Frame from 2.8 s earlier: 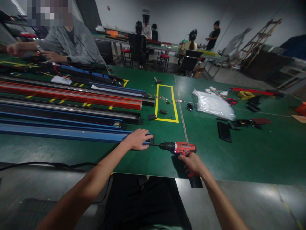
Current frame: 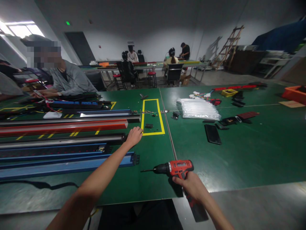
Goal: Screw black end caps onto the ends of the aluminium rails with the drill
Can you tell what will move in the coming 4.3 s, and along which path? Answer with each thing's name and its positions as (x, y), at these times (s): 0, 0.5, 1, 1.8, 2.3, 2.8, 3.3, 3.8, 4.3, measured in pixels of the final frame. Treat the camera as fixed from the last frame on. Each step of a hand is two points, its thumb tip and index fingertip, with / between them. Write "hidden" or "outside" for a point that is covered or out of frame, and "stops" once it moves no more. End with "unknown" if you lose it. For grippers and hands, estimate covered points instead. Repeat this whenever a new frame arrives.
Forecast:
left hand: (142, 134)/(143, 132) (154, 131)/(155, 132) (148, 141)/(150, 142) (138, 174)/(141, 174) (139, 173)/(141, 173) (139, 172)/(142, 172) stops

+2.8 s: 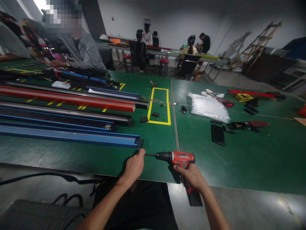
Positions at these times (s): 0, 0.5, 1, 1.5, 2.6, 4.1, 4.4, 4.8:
red and black cordless drill: (182, 160) (182, 160) (182, 160) (182, 160) (180, 157) (175, 147) (174, 146) (173, 145)
left hand: (142, 155)/(143, 155) (142, 154)/(144, 155) (143, 155)/(144, 155) (144, 155)/(146, 155) (136, 149)/(141, 142) (134, 148)/(139, 142) stops
right hand: (176, 165)/(180, 171) (176, 166)/(180, 172) (176, 166)/(181, 172) (176, 166)/(181, 172) (174, 162)/(180, 167) (169, 151)/(173, 153) (167, 150)/(171, 153) (167, 149)/(171, 152)

